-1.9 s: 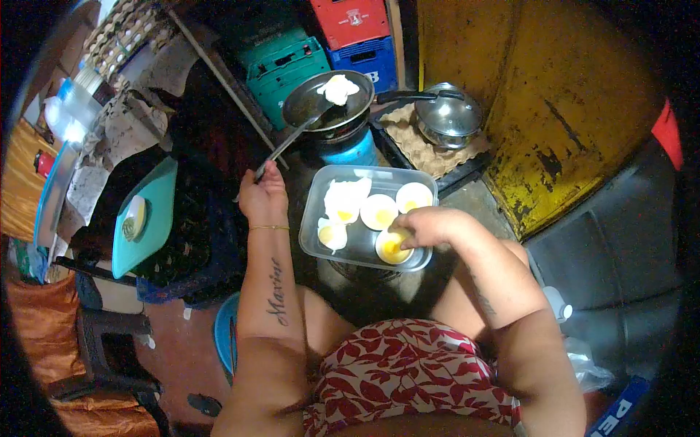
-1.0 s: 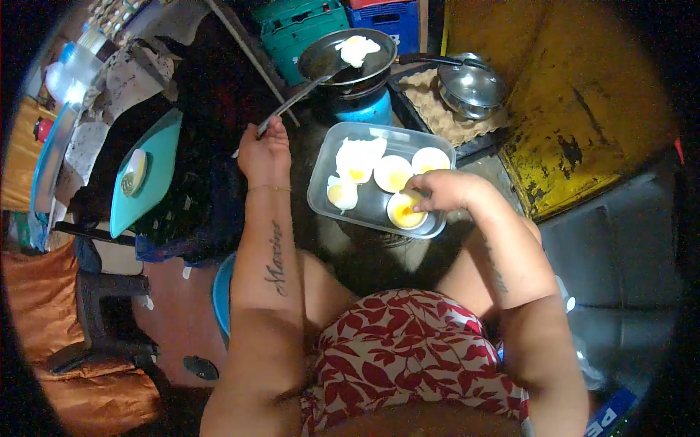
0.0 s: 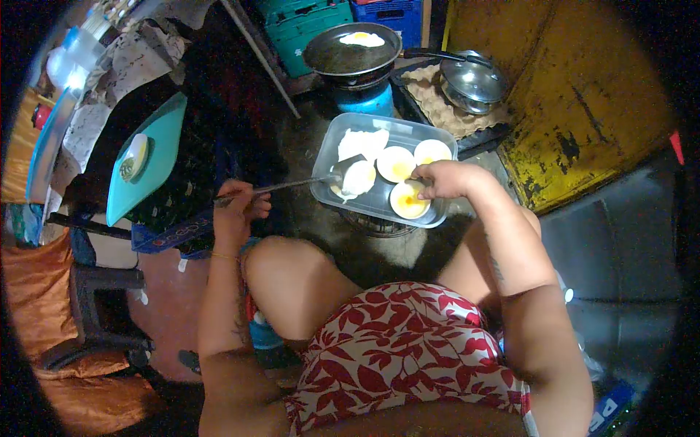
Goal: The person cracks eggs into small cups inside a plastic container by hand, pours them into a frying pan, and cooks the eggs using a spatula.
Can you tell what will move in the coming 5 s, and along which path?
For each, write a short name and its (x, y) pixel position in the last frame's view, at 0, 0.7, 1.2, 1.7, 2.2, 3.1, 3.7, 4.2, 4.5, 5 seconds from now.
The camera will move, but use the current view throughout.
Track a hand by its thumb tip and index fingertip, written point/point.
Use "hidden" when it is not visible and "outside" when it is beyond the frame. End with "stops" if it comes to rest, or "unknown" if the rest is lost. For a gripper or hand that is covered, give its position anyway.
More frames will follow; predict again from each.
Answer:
long metal spatula: (290, 185) (283, 162) (265, 92) (306, 51) (319, 49) (309, 32) (319, 50) (345, 54) (356, 49) (350, 52)
fried egg: (362, 39) (362, 39) (362, 39) (362, 39) (362, 39) (362, 39) (362, 39) (377, 37) (377, 34) (377, 31)
left hand: (247, 188)/(246, 187) (237, 194)/(235, 193) (203, 132)/(208, 131) (265, 42)/(272, 45) (288, 47)/(292, 49) (277, 3)/(270, 15) (283, 50)/(289, 56) (318, 52)/(323, 60) (336, 45)/(330, 52) (318, 51)/(316, 57)
right hand: (420, 201)/(415, 179) (419, 202)/(415, 180) (421, 202)/(412, 178) (434, 196)/(423, 173) stops

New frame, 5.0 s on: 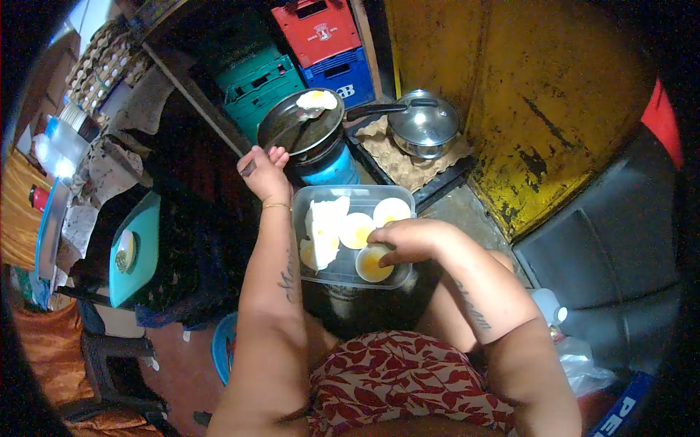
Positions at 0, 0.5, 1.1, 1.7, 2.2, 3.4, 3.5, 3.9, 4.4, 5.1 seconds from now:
long metal spatula: (284, 138) (257, 152) (231, 178) (227, 189) (225, 187) (211, 193) (210, 192) stops
small white cup: (357, 231) (357, 231) (357, 231) (357, 231) (358, 230) (342, 192) (336, 169) (308, 109) (301, 121) (297, 105)
fried egg: (317, 99) (296, 104) (273, 122) (269, 130) (269, 132) (258, 133) stops
left hand: (255, 145)/(256, 150) (224, 177)/(225, 179) (200, 209)/(200, 210) (197, 216)/(198, 217) (197, 211)/(198, 211) (185, 218)/(187, 219) (184, 217)/(186, 219) (181, 212)/(183, 212) stops

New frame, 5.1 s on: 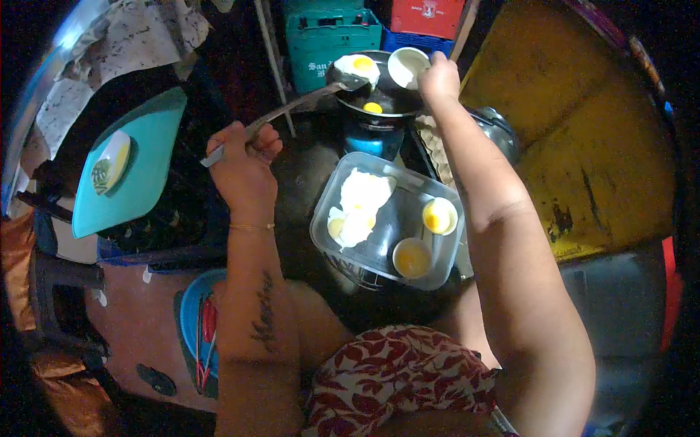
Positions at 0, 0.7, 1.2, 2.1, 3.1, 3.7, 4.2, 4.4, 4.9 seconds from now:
long metal spatula: (284, 109) (291, 116) (279, 128) (281, 237) (308, 271) (302, 253) (278, 247) (272, 244) (272, 241)
small white cup: (408, 68) (397, 211) (405, 216) stops
fried egg: (358, 69) (369, 80) (374, 94) (371, 241) (376, 255) (369, 258) (349, 235) stops
left hand: (236, 124)/(237, 129) (236, 132)/(239, 133) (209, 145)/(211, 143) (230, 229)/(230, 227) (273, 274)/(268, 279) (280, 240)/(274, 244) (249, 236)/(245, 237) (246, 235)/(242, 236) (244, 231)/(241, 233)
right hand: (427, 67)/(433, 60) (416, 198)/(413, 194) (428, 204)/(430, 191) (455, 217)/(458, 205) (445, 221)/(448, 214) (436, 220)/(437, 212) (353, 219)/(340, 208) (354, 218)/(342, 209) (355, 221)/(344, 212)

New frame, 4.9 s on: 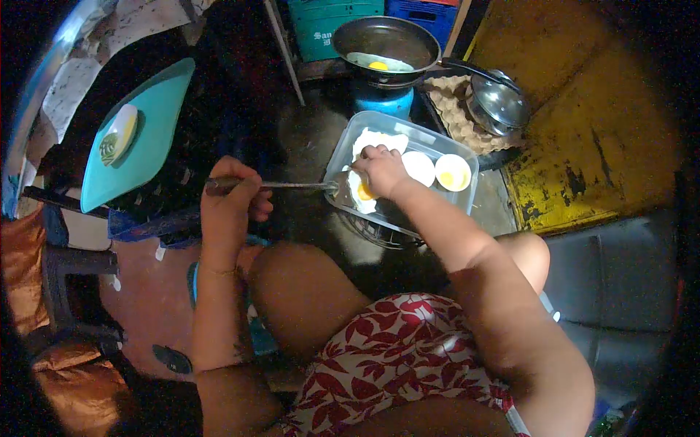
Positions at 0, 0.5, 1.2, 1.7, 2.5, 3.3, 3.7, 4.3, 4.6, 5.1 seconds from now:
long metal spatula: (284, 186) (284, 191) (284, 193) (264, 198) (306, 58) (279, 65) (268, 68) (256, 72) stops
small white cup: (453, 172) (453, 172) (453, 172) (453, 172) (453, 172) (455, 155) (432, 61) (368, 30) (361, 27) (364, 16)
left hand: (255, 177)/(252, 178) (257, 183)/(253, 185) (259, 188)/(253, 190) (224, 226)/(216, 227) (189, 128)/(198, 124) (215, 111)/(215, 113) (211, 109)/(210, 114) (209, 105)/(210, 109) stops
right hand: (368, 177)/(357, 168) (378, 156)/(371, 148) (356, 176)/(372, 147) (427, 125)/(439, 110) (457, 195)/(458, 185) (459, 178)/(458, 175) (451, 82)/(446, 79) (384, 32)/(380, 27) (373, 31)/(373, 26) (370, 18)/(376, 21)

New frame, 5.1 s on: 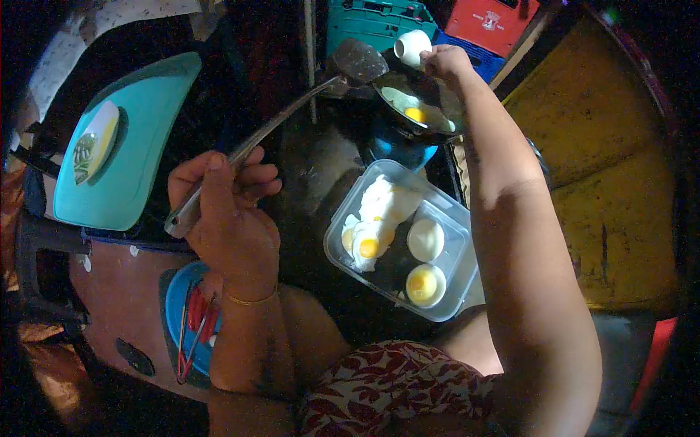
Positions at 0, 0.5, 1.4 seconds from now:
long metal spatula: (280, 117) (289, 119) (329, 181)
small white cup: (412, 48) (433, 20) (480, 244)
left hand: (213, 156)/(212, 154) (216, 165)/(216, 161) (232, 212)/(232, 206)
right hand: (419, 53)/(424, 58) (440, 29)/(439, 37) (480, 258)/(478, 253)

